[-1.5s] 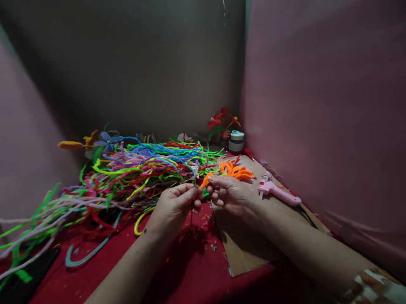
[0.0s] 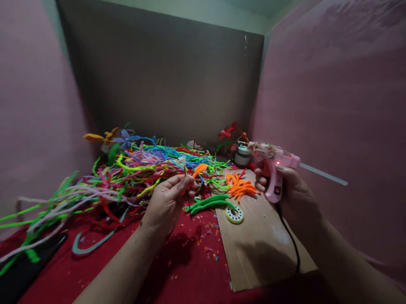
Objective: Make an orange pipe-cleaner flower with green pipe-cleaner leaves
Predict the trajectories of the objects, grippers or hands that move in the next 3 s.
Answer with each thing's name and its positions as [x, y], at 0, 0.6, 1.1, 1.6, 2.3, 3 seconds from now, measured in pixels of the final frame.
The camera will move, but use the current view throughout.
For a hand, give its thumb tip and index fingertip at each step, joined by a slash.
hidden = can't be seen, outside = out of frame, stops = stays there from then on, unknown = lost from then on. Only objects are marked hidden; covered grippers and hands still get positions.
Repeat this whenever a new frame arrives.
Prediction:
pink hot glue gun: [276, 160] [229, 185] [230, 186] [232, 188] [227, 192] [228, 191]
wire stem with white stamens: [187, 179] [177, 177] [182, 179] stops
orange pipe-cleaner petal: [200, 169] [189, 167] [194, 170] stops
left hand: [192, 179]/[193, 183] [183, 176]/[184, 181] [188, 179]/[190, 184] stops
right hand: [274, 168]/[262, 166] [222, 194]/[226, 202] [222, 198]/[227, 205] [224, 202]/[219, 199] [220, 205]/[213, 184] [222, 205]/[215, 187]

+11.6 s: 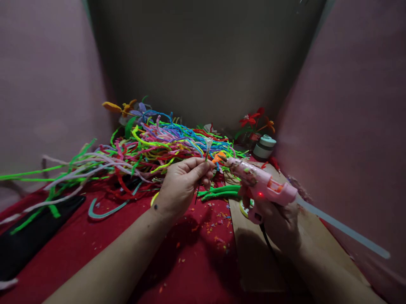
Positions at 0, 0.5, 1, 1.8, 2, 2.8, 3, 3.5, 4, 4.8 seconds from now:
pink hot glue gun: [263, 182] [257, 182] [260, 179] [261, 179] [260, 178] [265, 177] [267, 175] [316, 193] [302, 207] [313, 218]
wire stem with white stamens: [205, 164] [204, 164] [203, 163] [203, 162] [202, 162] [204, 163] [204, 163] [203, 160] [206, 162] [222, 178]
orange pipe-cleaner petal: [219, 157] [218, 157] [219, 156] [218, 155] [217, 155] [219, 156] [218, 156] [218, 153] [221, 156] [247, 167]
left hand: [212, 164]/[214, 168] [212, 164]/[214, 168] [211, 162]/[213, 166] [211, 162]/[212, 166] [210, 162]/[212, 166] [212, 163]/[214, 168] [212, 163]/[214, 167] [212, 161]/[211, 163] [215, 165]/[214, 166] [231, 177]/[231, 181]
right hand: [252, 195]/[245, 191] [247, 196]/[243, 188] [255, 192]/[245, 190] [256, 192]/[247, 199] [254, 191]/[247, 201] [261, 190]/[250, 191] [262, 189]/[253, 193] [307, 209]/[308, 199] [310, 219]/[303, 210] [235, 176]/[231, 178]

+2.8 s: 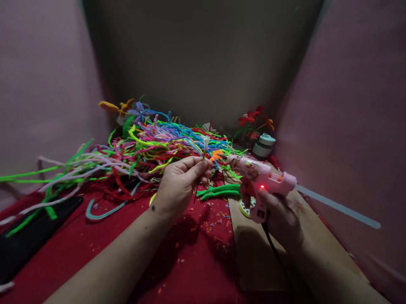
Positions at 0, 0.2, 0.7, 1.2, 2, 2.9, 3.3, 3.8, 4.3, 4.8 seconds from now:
pink hot glue gun: [263, 176] [266, 174] [313, 191] [300, 205] [320, 219] stops
wire stem with white stamens: [202, 162] [202, 162] [201, 160] [203, 162] [220, 178] [223, 181] [222, 181] [223, 182] [223, 184] [221, 186]
orange pipe-cleaner petal: [216, 155] [216, 156] [216, 152] [219, 155] [245, 166] [249, 158] [246, 159] [246, 160] [245, 164] [237, 163]
left hand: [209, 163]/[212, 167] [210, 163]/[211, 166] [209, 160]/[208, 163] [213, 164]/[212, 165] [228, 176]/[229, 180] [228, 182]/[225, 181] [228, 183]/[224, 183] [230, 186]/[226, 185] [231, 187]/[227, 190] [234, 184]/[224, 166]
right hand: [259, 189]/[248, 191] [261, 188]/[251, 193] [305, 207]/[307, 198] [309, 217]/[302, 208] [232, 175]/[229, 177] [237, 172]/[239, 178] [234, 176]/[236, 180] [231, 178]/[234, 179] [232, 177]/[230, 183] [231, 175]/[231, 177]

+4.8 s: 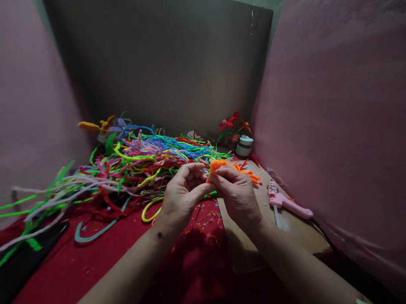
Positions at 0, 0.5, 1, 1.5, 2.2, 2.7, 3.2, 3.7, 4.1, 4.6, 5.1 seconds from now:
pink hot glue gun: [283, 201] [283, 201] [283, 201] [283, 201] [283, 201] [283, 201] [283, 201] [280, 198] [278, 195] [293, 164] [243, 157]
wire stem with white stamens: [204, 187] [205, 181] [198, 178] [194, 184] [192, 184] [203, 188] [219, 195] [211, 188] [207, 186] [203, 186] [180, 171]
orange pipe-cleaner petal: [216, 166] [211, 166] [193, 155] [192, 156] [189, 157] [198, 161] [217, 167] [208, 160] [204, 160] [199, 158] [170, 148]
orange pipe-cleaner petal: hidden hidden hidden hidden hidden [244, 167] [227, 185] [231, 170] [226, 168] [219, 166] [192, 150]
left hand: [214, 184]/[205, 171] [209, 182]/[205, 173] [200, 179]/[203, 179] [203, 174]/[201, 175] [201, 173]/[200, 176] [207, 178]/[208, 180] [223, 190]/[228, 194] [216, 184]/[219, 188] [212, 182]/[215, 186] [209, 178]/[210, 180] [185, 165]/[185, 165]
right hand: [212, 177]/[212, 179] [209, 177]/[210, 180] [211, 181]/[205, 181] [254, 176]/[255, 178] [252, 176]/[250, 176] [251, 156]/[243, 155] [234, 181]/[226, 175] [295, 207]/[290, 191] [288, 206]/[284, 201] [283, 181]/[284, 183] [239, 170]/[231, 172]

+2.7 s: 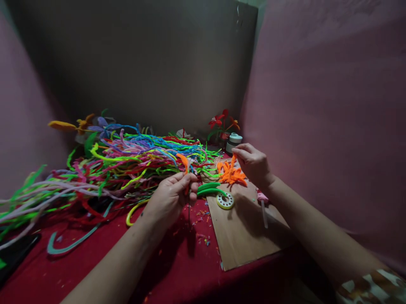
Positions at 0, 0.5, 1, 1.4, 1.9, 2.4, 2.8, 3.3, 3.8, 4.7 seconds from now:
pink hot glue gun: [262, 196] [262, 196] [267, 193] [266, 190] [276, 160] [227, 154] [221, 168] stops
wire stem with white stamens: [189, 187] [205, 194] [195, 187] [192, 186] [188, 186] [163, 172] [165, 173] stops
orange pipe-cleaner petal: [184, 160] [202, 166] [192, 158] [189, 159] [184, 158] [152, 148] [156, 149] [159, 149] stops
orange pipe-cleaner petal: [232, 165] [212, 183] [216, 169] [211, 167] [205, 164] [175, 149] [178, 151] [180, 152] stops
left hand: [194, 177]/[195, 179] [209, 188]/[214, 192] [200, 183]/[204, 187] [197, 181]/[201, 185] [194, 177]/[196, 179] [169, 165]/[169, 165] [171, 166]/[174, 166] [174, 167]/[179, 168] stops
right hand: [238, 153]/[231, 152] [220, 179]/[212, 174] [281, 201]/[276, 186] [275, 200]/[271, 196] [268, 177]/[269, 178] [225, 168]/[217, 170] [218, 184]/[213, 181] [216, 184]/[213, 179] [216, 184]/[213, 183] [218, 184]/[215, 182]

